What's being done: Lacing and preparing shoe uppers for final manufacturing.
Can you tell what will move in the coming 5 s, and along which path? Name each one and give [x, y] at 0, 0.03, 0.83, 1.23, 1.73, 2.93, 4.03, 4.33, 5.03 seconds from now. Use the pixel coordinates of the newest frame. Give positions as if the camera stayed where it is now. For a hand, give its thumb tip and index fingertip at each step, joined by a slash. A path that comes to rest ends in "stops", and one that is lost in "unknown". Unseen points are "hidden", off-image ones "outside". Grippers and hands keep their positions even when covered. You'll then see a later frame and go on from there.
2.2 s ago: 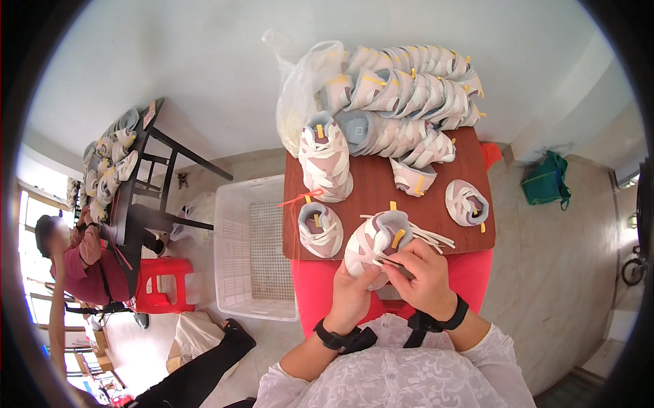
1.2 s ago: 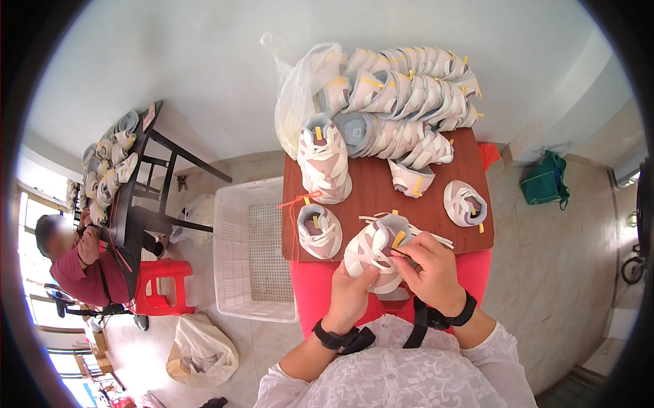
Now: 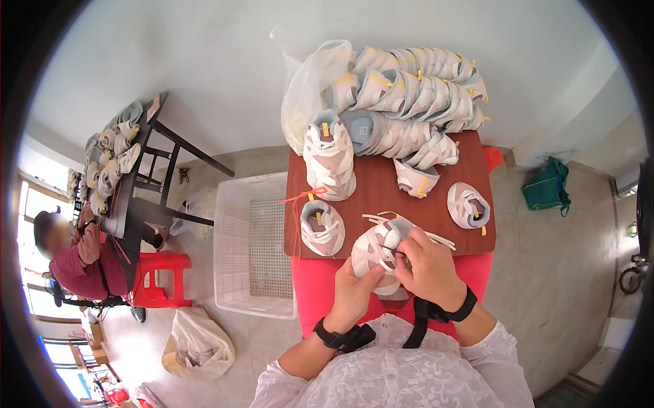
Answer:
white and pink laced shoe upper: [380, 253] [380, 253] [381, 252] [383, 248] [382, 276] [383, 261] [387, 258] [385, 253] [383, 246]
green-handled lacing awl: [402, 254] [399, 253] [405, 259] [423, 254] [422, 269] [403, 277] [418, 256] stops
left hand: [380, 267]/[378, 246] [380, 267]/[377, 246] [392, 276]/[382, 250] [387, 271]/[373, 244] [374, 259]/[379, 248] [382, 259]/[380, 251] [384, 264]/[382, 256] [376, 258]/[375, 244] [391, 265]/[376, 244]
right hand: [399, 258]/[404, 254] [399, 258]/[405, 254] [399, 266]/[402, 259] [406, 256]/[412, 250] [404, 270]/[403, 255] [400, 272]/[402, 269] [409, 261]/[416, 256] [409, 255]/[413, 244] [400, 260]/[404, 259]

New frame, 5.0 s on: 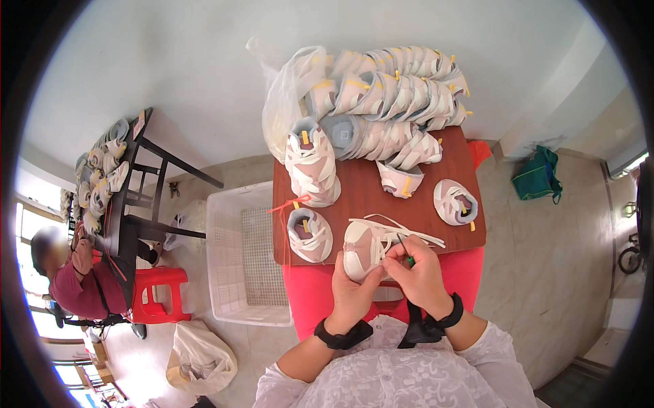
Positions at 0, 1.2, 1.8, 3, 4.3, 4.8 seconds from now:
white and pink laced shoe upper: [369, 250] [371, 264] [369, 252] [371, 250] [364, 253] [368, 262]
left hand: [379, 268]/[362, 248] [369, 272]/[368, 243] [370, 269]/[363, 241] [375, 271]/[368, 249] [363, 269]/[363, 240] [345, 262]/[360, 241]
right hand: [388, 262]/[392, 261] [399, 247]/[404, 240] [391, 257]/[398, 251] [389, 270]/[393, 266] [383, 266]/[398, 243] [393, 274]/[394, 258]

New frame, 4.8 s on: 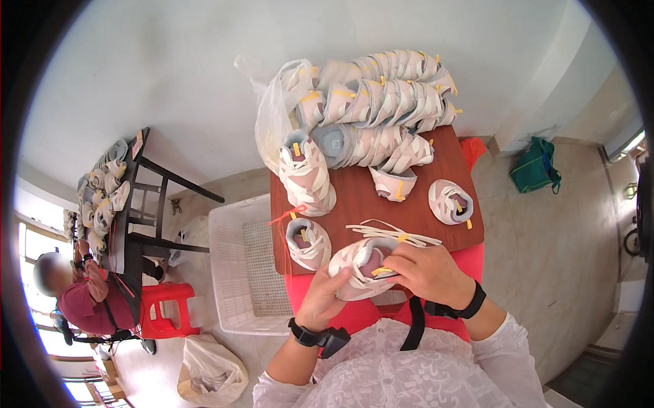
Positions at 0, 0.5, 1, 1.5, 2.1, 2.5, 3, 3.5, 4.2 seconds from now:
white and pink laced shoe upper: [365, 267] [368, 255] [373, 260] [375, 263] [367, 240] [362, 239] [327, 182] [306, 152] [295, 161]
green-handled lacing awl: [404, 264] [406, 263] [412, 260] [414, 265] [402, 252] [395, 243] [364, 176] [343, 147] [336, 164]
left hand: [343, 269]/[357, 247] [352, 268]/[362, 243] [354, 265]/[366, 245] [360, 278]/[367, 246] [343, 240]/[358, 226] [355, 245]/[354, 227] [301, 199]/[297, 181] [297, 170]/[283, 154] [277, 171]/[267, 151]
right hand: [391, 277]/[390, 262] [381, 268]/[397, 226] [388, 266]/[399, 233] [391, 276]/[401, 234] [386, 240]/[377, 233] [371, 249]/[372, 228] [349, 177]/[344, 169] [327, 150]/[332, 134] [317, 163]/[321, 134]

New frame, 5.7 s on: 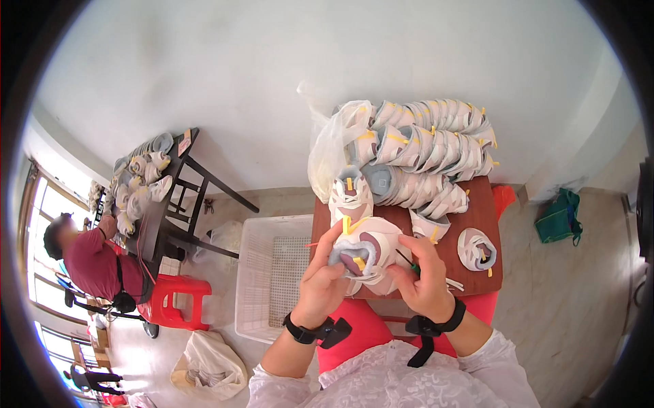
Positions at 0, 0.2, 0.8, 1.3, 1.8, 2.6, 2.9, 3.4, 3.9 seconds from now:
white and pink laced shoe upper: [368, 255] [373, 250] [374, 253] [368, 260] [354, 194] [349, 175] [357, 177] [353, 196] [349, 201]
green-handled lacing awl: [412, 265] [385, 301] [379, 279] [404, 275] [388, 192] [377, 182] [385, 186] [380, 204] hidden
left hand: [343, 269]/[344, 219] [348, 263]/[343, 217] [365, 270]/[351, 230] [365, 261]/[358, 235] [336, 195]/[337, 173] [347, 167]/[339, 160] [357, 175]/[347, 161] [356, 201]/[341, 181] [357, 216]/[336, 184]
right hand: [390, 270]/[402, 239] [378, 290]/[376, 276] [373, 282]/[372, 275] [386, 276]/[391, 262] [376, 192]/[377, 179] [366, 179]/[374, 172] [374, 186]/[382, 178] [369, 210]/[376, 197] [357, 209]/[364, 182]

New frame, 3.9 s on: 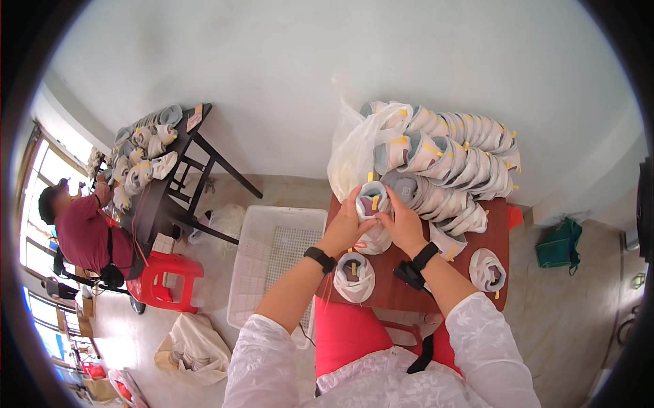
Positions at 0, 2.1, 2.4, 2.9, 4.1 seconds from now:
white and pink laced shoe upper: [487, 270] [487, 270] [487, 270] [491, 265] [422, 313]
left hand: [375, 222]/[358, 186] [376, 209]/[358, 193] [374, 253]/[365, 232] [416, 323]/[420, 312] [405, 322]/[410, 292]
right hand: [377, 215]/[388, 188] [388, 213]/[392, 199] [435, 258]/[435, 255] [485, 291]/[491, 285] [438, 328]/[438, 303]

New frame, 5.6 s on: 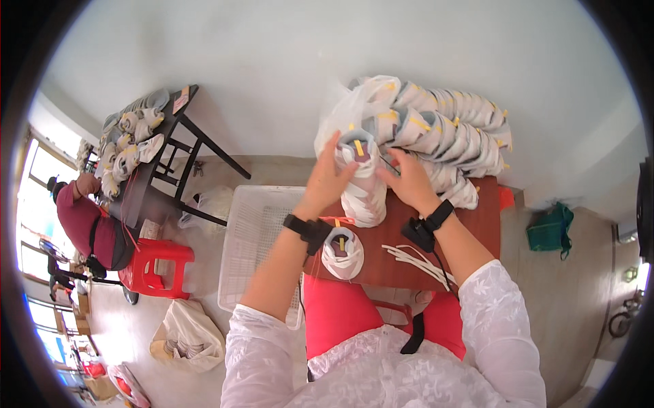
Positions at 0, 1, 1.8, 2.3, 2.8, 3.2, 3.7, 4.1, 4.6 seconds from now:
white and pink unlaced shoe upper: [435, 219] [435, 219] [443, 208] [407, 301] [420, 314] [418, 297] [418, 309] [429, 306] [418, 307]
green-handled lacing awl: [393, 167] [467, 275] [487, 294] [502, 309] hidden hidden hidden [458, 302] hidden
white shoelace: hidden [460, 252] [481, 294] [484, 298] hidden hidden hidden [442, 258] [400, 326]
left hand: [354, 167]/[338, 133] outside [442, 215]/[454, 197] [394, 274]/[404, 266] [410, 288]/[416, 275] [407, 299]/[407, 271] [412, 329]/[411, 270] [419, 313]/[413, 274] [409, 310]/[422, 301]
right hand: [381, 173]/[390, 151] [459, 268]/[460, 268] [486, 298]/[477, 299] [496, 306]/[489, 305] [437, 298]/[422, 292] [442, 290]/[431, 284] [426, 308]/[413, 309] [451, 298]/[444, 291] [423, 339]/[417, 338]

